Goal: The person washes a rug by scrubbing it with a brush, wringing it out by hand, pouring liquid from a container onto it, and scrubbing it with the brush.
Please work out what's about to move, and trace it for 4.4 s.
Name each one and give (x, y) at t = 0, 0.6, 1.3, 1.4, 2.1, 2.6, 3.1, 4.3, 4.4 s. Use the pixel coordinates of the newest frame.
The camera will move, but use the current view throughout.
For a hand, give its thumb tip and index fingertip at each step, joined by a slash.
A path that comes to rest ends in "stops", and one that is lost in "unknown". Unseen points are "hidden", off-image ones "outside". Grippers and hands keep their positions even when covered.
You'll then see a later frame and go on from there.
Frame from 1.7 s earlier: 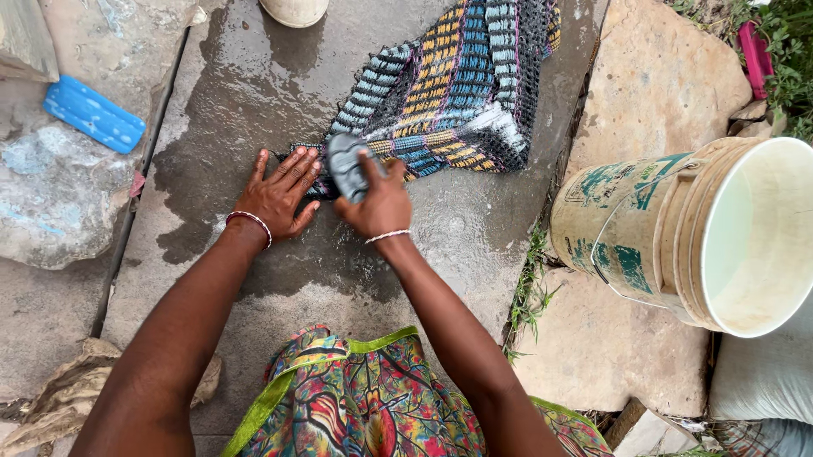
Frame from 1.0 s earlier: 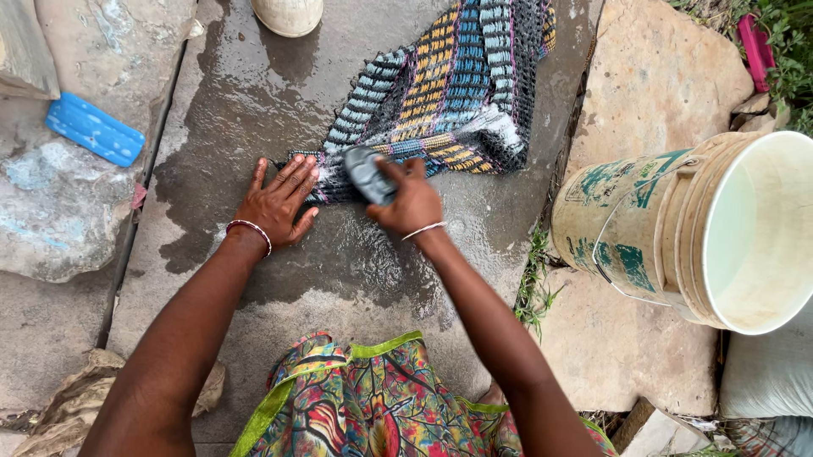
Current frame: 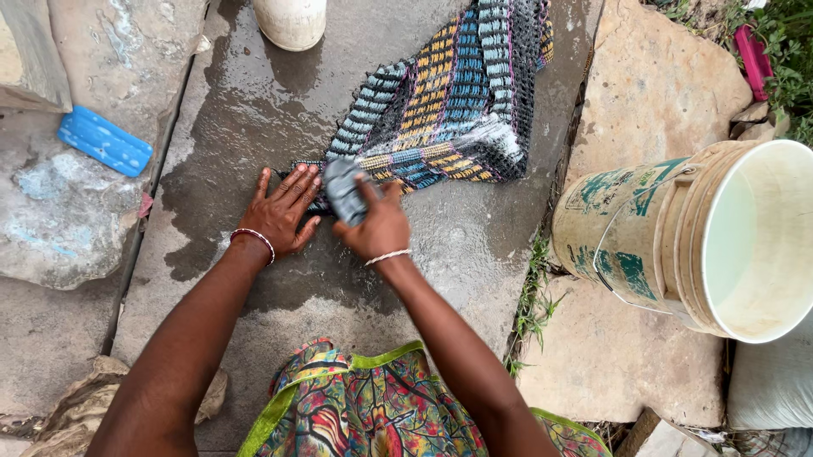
gray oval scrub brush: (346, 192) (364, 180) (349, 191) (442, 156) (494, 147) (480, 154) (420, 171) (458, 160) (487, 157)
right hand: (358, 219)/(381, 173) (372, 208)/(396, 165) (355, 226)/(369, 179) (426, 189)/(449, 151) (459, 176)/(489, 144) (453, 181)/(482, 146) (414, 207)/(430, 166) (436, 191)/(463, 153) (461, 182)/(496, 151)

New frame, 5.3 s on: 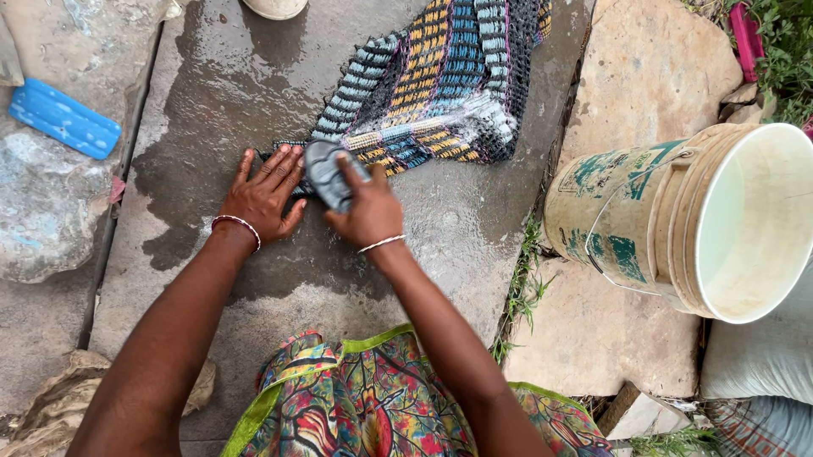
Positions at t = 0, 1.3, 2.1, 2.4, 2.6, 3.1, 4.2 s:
gray oval scrub brush: (330, 175) (462, 144) (394, 148) (446, 132) (482, 119) (469, 126) (416, 142)
left hand: (303, 202)/(303, 160) (302, 203)/(305, 163) (301, 200)/(303, 163) (300, 199)/(302, 164) (301, 199)/(302, 164) (299, 198)/(298, 164) (286, 192)/(245, 160)
right hand: (338, 212)/(354, 154) (434, 177)/(468, 135) (388, 187)/(415, 138) (430, 169)/(455, 124) (448, 152)/(485, 115) (437, 158)/(474, 119) (383, 179)/(420, 134)

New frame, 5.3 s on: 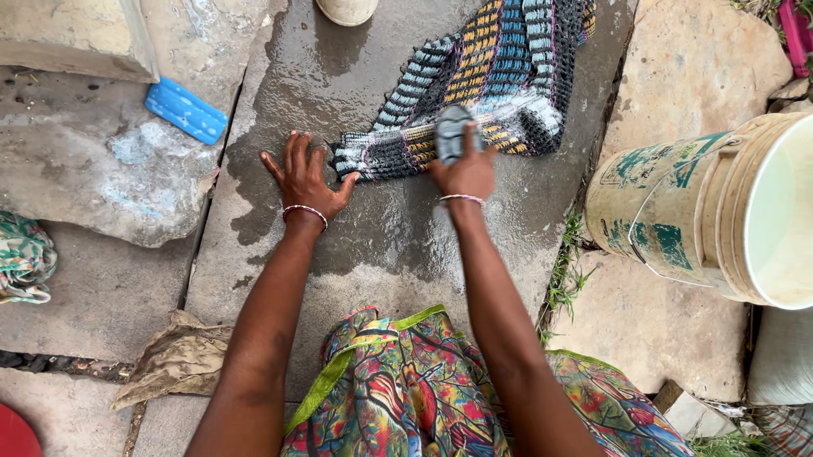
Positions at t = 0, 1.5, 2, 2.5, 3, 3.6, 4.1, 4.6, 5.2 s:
gray oval scrub brush: (453, 136) (483, 127) (499, 127) (489, 128) (468, 122) (491, 121) (537, 136) (524, 164) (457, 158)
left hand: (352, 177)/(319, 155) (344, 178)/(358, 158) (342, 176)/(353, 159) (341, 177)/(353, 161) (341, 178)/(352, 161) (342, 179)/(351, 161) (363, 178)/(359, 159) (470, 154)/(485, 132) (405, 212)/(415, 185)
right hand: (425, 171)/(458, 126) (445, 160)/(482, 122) (463, 158)/(496, 121) (460, 158)/(494, 124) (437, 154)/(469, 115) (459, 153)/(495, 114) (507, 164)/(546, 125) (498, 189)/(541, 163) (466, 193)/(480, 141)

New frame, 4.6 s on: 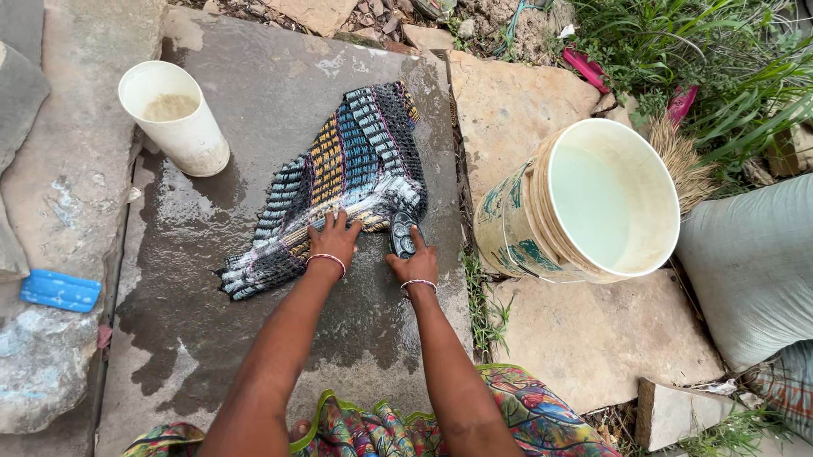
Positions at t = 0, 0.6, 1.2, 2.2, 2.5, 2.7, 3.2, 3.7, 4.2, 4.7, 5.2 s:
multicolored woven rug: (343, 184) (334, 195) (332, 199) (331, 202) (331, 199) (331, 202) (329, 199) (329, 200) (330, 194) (335, 200) (350, 161)
gray oval scrub brush: (403, 234) (330, 247) (345, 244) (380, 210) (328, 268) (386, 203) (404, 193) (380, 209) (396, 195) (362, 173) hidden
left hand: (351, 242)/(357, 222) (314, 310)/(316, 284) (322, 317)/(315, 278) (320, 314)/(316, 277) (319, 314)/(315, 277) (319, 313)/(317, 277) (314, 310)/(313, 275) (314, 309)/(312, 275) (325, 289)/(313, 277) (369, 234)/(348, 216) unknown
right hand: (390, 261)/(417, 228) (350, 272)/(343, 228) (357, 271)/(348, 228) (377, 241)/(378, 202) (349, 283)/(339, 241) (386, 234)/(385, 194) (398, 224)/(400, 185) (379, 242)/(373, 201) (395, 221)/(405, 184) (356, 196)/(381, 164) unknown

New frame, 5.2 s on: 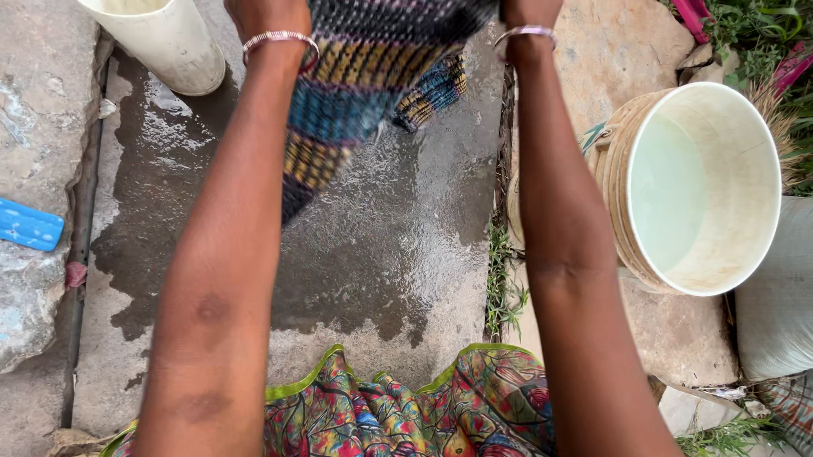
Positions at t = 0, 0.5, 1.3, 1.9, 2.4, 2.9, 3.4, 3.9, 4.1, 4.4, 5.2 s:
multicolored woven rug: (377, 102) (417, 34) (381, 109) stops
gray oval scrub brush: hidden hidden (399, 171) (454, 154) (415, 169) (369, 187) (347, 212) (345, 222) (425, 163) (331, 222) (433, 152)

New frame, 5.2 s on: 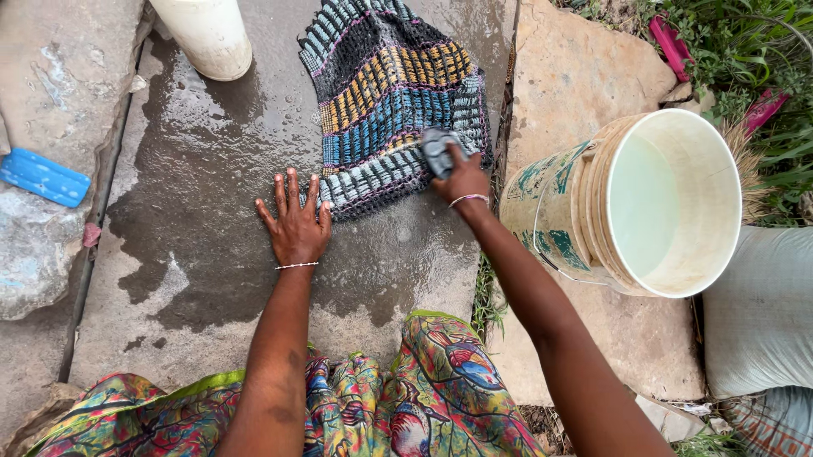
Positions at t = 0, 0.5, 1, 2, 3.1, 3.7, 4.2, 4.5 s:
multicolored woven rug: (394, 107) (394, 110) (393, 106) (327, 105) (328, 117) (329, 122) (327, 114) (323, 113)
gray oval scrub brush: (440, 152) (404, 177) (379, 200) (473, 72) (338, 180) (353, 190) (335, 198) (473, 149)
left hand: (324, 202)/(314, 177) (326, 203)/(315, 178) (324, 202)/(314, 176) (204, 191)/(189, 174) (334, 231)/(318, 177) stops
right hand: (437, 185)/(449, 145) (408, 215)/(414, 173) (390, 234)/(385, 187) (460, 101)/(493, 86) (336, 212)/(343, 167) (350, 219)/(354, 173) (338, 224)/(346, 177) (452, 168)/(477, 138)

